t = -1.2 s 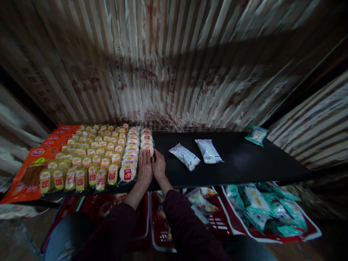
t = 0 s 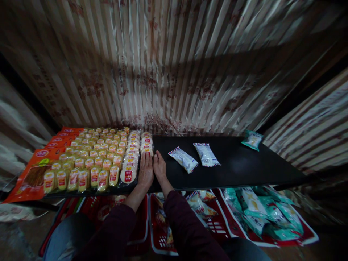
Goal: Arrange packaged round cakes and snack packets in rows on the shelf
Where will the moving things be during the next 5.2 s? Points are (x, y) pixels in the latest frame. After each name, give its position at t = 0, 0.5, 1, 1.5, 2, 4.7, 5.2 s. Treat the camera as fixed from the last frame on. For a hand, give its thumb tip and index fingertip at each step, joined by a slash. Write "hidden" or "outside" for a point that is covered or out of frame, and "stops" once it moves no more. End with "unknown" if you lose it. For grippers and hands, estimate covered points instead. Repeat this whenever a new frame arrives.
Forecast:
left hand: (150, 165)/(151, 155) (152, 159)/(151, 149) (152, 158)/(151, 149) (151, 159)/(151, 149) (154, 161)/(153, 151) unknown
right hand: (156, 156)/(156, 151) (158, 141)/(155, 139) (156, 138)/(154, 137) (155, 136)/(152, 136) (158, 150)/(155, 148) unknown

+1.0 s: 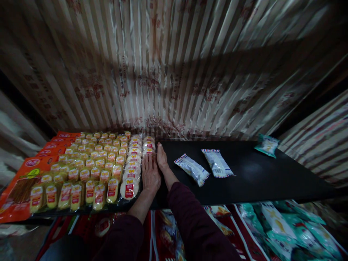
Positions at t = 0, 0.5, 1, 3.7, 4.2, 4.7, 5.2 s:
right hand: (160, 144)/(157, 143) (158, 141)/(155, 141) (162, 158)/(159, 156) unknown

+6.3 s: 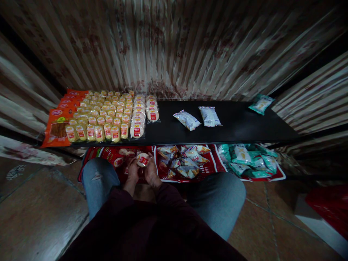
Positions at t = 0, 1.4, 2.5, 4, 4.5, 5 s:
wrapped round white cake with red label: (142, 159) (163, 154) (152, 154) (162, 155) (162, 145) (159, 133)
left hand: (138, 159)/(137, 157) (158, 163)/(154, 152) (149, 157)/(146, 154) (157, 163)/(158, 157) (156, 155)/(157, 147) (155, 142)/(155, 133)
right hand: (148, 157)/(149, 154) (170, 154)/(170, 152) (165, 158)/(164, 154) (169, 157)/(169, 152) (169, 149)/(169, 144) (166, 138)/(166, 132)

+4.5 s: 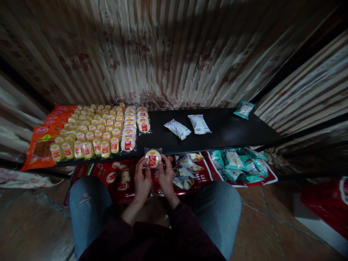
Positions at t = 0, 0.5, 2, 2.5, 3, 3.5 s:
wrapped round white cake with red label: (153, 158) (150, 145) (146, 130) stops
left hand: (147, 168)/(148, 160) (145, 155)/(146, 145) (148, 142)/(146, 132) (148, 144)/(148, 134) (147, 144)/(147, 134) (151, 152)/(150, 142)
right hand: (160, 162)/(161, 155) (157, 149)/(157, 143) (151, 136)/(151, 129) (151, 130)/(151, 126) (151, 130)/(152, 127) (152, 140)/(152, 135)

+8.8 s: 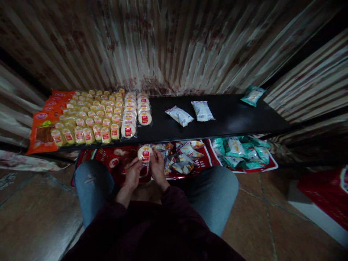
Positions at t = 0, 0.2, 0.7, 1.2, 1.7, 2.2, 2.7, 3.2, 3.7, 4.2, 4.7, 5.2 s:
wrapped round white cake with red label: (145, 154) (146, 153) (147, 152) (148, 153) (145, 153) (143, 155) (144, 154) (146, 150) (147, 151) (150, 151) (150, 150) (149, 143)
left hand: (143, 160)/(143, 157) (145, 159)/(143, 155) (147, 160)/(139, 148) (147, 160)/(141, 151) (147, 158)/(147, 155) (139, 155)/(142, 153) (141, 156)/(144, 154) (143, 157)/(145, 152) (149, 160)/(144, 151) (147, 160)/(144, 153) (146, 159)/(143, 151) (144, 153)/(143, 145)
right hand: (152, 154)/(153, 149) (153, 154)/(153, 149) (156, 153)/(155, 148) (158, 152)/(152, 149) (152, 156)/(146, 152) (157, 156)/(151, 151) (152, 158)/(153, 151) (150, 158)/(148, 151) (154, 156)/(148, 153) (155, 157)/(159, 148) (155, 156)/(158, 149) (156, 148)/(156, 141)

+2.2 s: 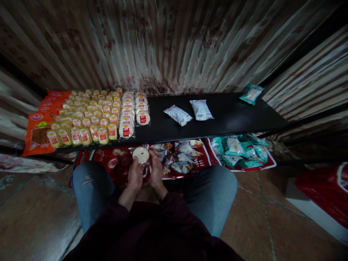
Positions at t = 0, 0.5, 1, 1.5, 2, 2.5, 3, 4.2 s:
wrapped round white cake with red label: (141, 155) (143, 155) (144, 151) (146, 151) (148, 152) (148, 150) (147, 143) (144, 122)
left hand: (137, 156)/(140, 153) (139, 156)/(143, 154) (141, 157)/(143, 152) (147, 161)/(142, 152) (145, 161)/(142, 153) (144, 159)/(141, 151) (142, 153)/(142, 145) (143, 133)/(141, 125)
right hand: (155, 156)/(149, 151) (151, 159)/(151, 151) (149, 159)/(147, 151) (152, 156)/(146, 153) (153, 157)/(157, 148) (154, 156)/(156, 149) (154, 148)/(154, 141) (151, 130)/(151, 122)

